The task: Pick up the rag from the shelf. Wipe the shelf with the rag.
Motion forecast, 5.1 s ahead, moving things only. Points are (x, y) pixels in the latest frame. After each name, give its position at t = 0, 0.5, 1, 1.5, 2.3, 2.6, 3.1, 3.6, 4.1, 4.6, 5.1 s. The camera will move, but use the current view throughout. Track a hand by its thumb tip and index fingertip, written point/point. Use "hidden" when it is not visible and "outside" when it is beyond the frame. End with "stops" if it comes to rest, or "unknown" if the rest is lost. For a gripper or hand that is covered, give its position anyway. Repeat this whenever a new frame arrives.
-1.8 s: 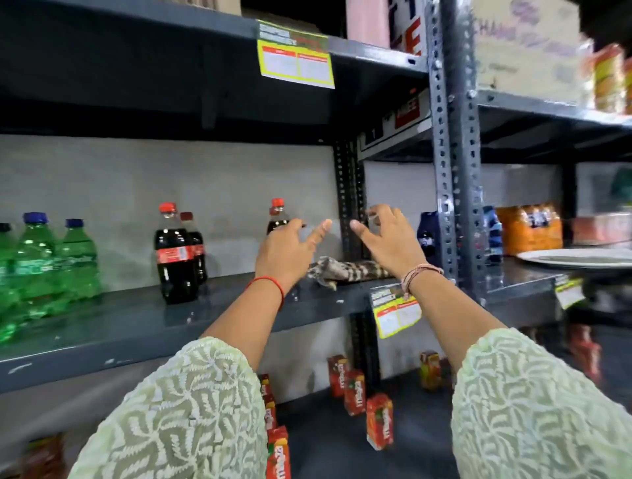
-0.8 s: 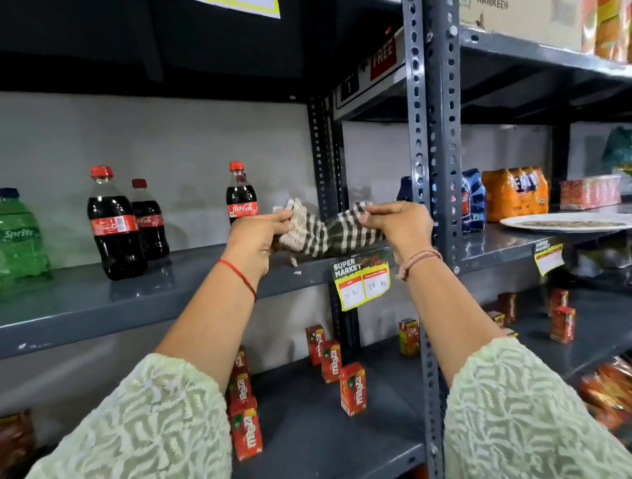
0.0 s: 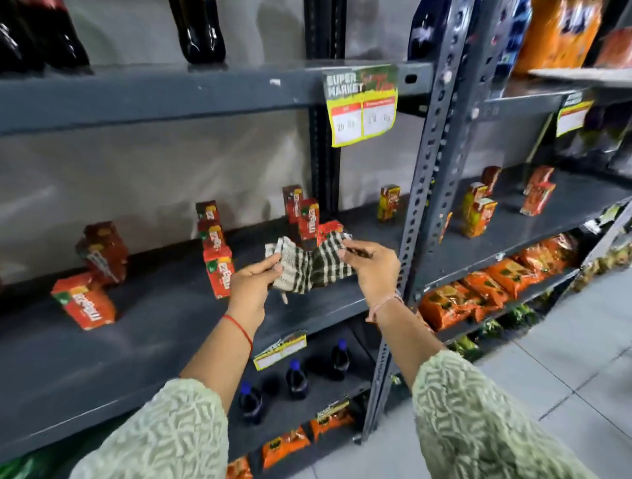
checkered rag: (310, 265) (313, 289) (294, 287) (279, 309) (150, 361) (15, 409) outside outside outside outside outside
left hand: (284, 270)/(279, 257) (282, 289)/(281, 281) (193, 349)/(171, 329) (99, 401)/(72, 380) outside outside outside outside outside outside outside
right hand: (340, 250)/(344, 243) (343, 286)/(345, 281) (303, 292)/(287, 268) (260, 315)/(272, 287) (103, 366)/(123, 325) outside/(0, 367) outside outside outside outside outside

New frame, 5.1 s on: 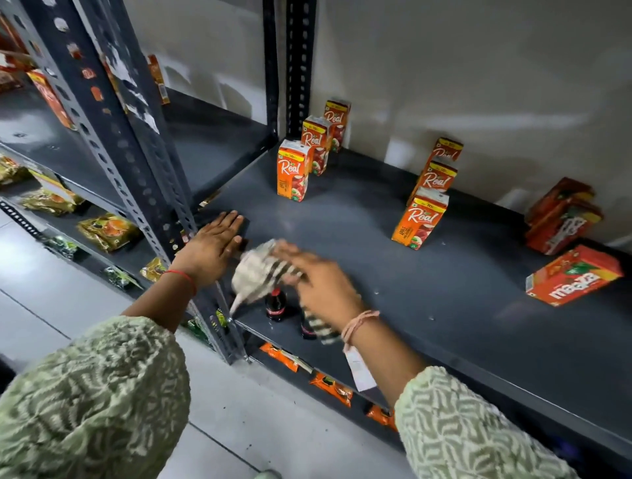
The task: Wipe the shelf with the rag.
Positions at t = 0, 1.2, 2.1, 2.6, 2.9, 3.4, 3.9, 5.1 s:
checkered rag: (283, 284) (263, 225) (351, 235) (366, 193) (333, 256) (465, 295) (480, 229) outside
left hand: (240, 237)/(239, 215) (228, 247)/(216, 213) (273, 235)/(264, 212) (279, 232)/(272, 223) (275, 235)/(270, 210) (384, 277)/(365, 241) (381, 268)/(364, 241) (556, 355)/(514, 301)
right hand: (288, 272)/(272, 241) (251, 224)/(251, 196) (348, 234)/(358, 206) (357, 182)/(372, 165) (322, 252)/(311, 224) (473, 292)/(480, 265) (469, 208)/(468, 194) (629, 372)/outside

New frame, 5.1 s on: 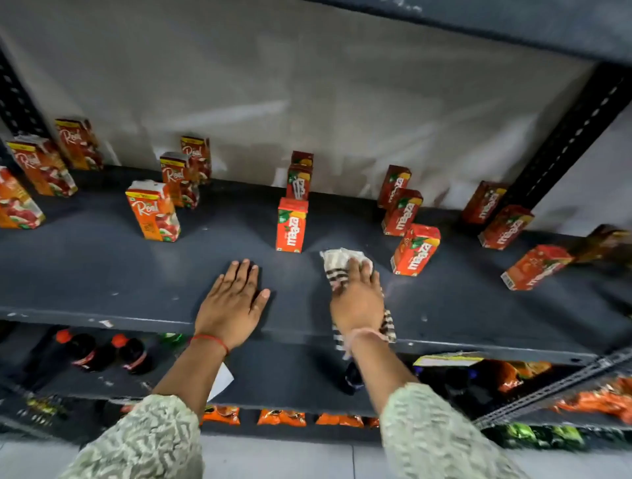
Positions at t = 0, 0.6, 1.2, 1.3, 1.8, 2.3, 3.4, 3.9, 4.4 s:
checkered rag: (354, 291) (340, 232) (367, 323) (374, 325) (381, 325) (379, 324) (474, 283) (459, 280) (447, 340)
left hand: (267, 290)/(254, 259) (260, 284)/(251, 276) (270, 280)/(254, 256) (280, 277)/(262, 253) (288, 265)/(258, 231) (307, 261)/(282, 255) (374, 294)/(352, 270) (380, 297)/(355, 271) (371, 307)/(357, 280)
right hand: (343, 284)/(356, 256) (319, 217)/(319, 204) (361, 329)/(351, 294) (365, 329)/(358, 294) (368, 324)/(360, 291) (367, 324)/(360, 292) (484, 271)/(479, 256) (450, 271)/(444, 249) (440, 347)/(424, 315)

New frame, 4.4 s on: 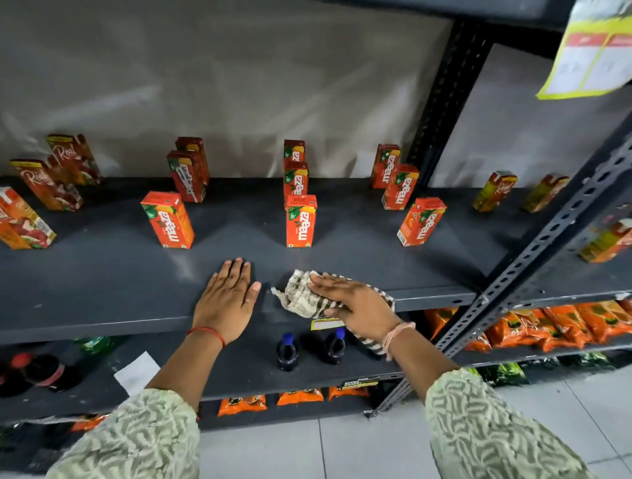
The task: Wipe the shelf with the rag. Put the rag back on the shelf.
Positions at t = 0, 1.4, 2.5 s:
checkered rag: (331, 302) (384, 273) outside
left hand: (254, 282)/(244, 258) (351, 275)/(334, 257) outside
right hand: (325, 309)/(308, 281) (417, 278)/(424, 271) outside

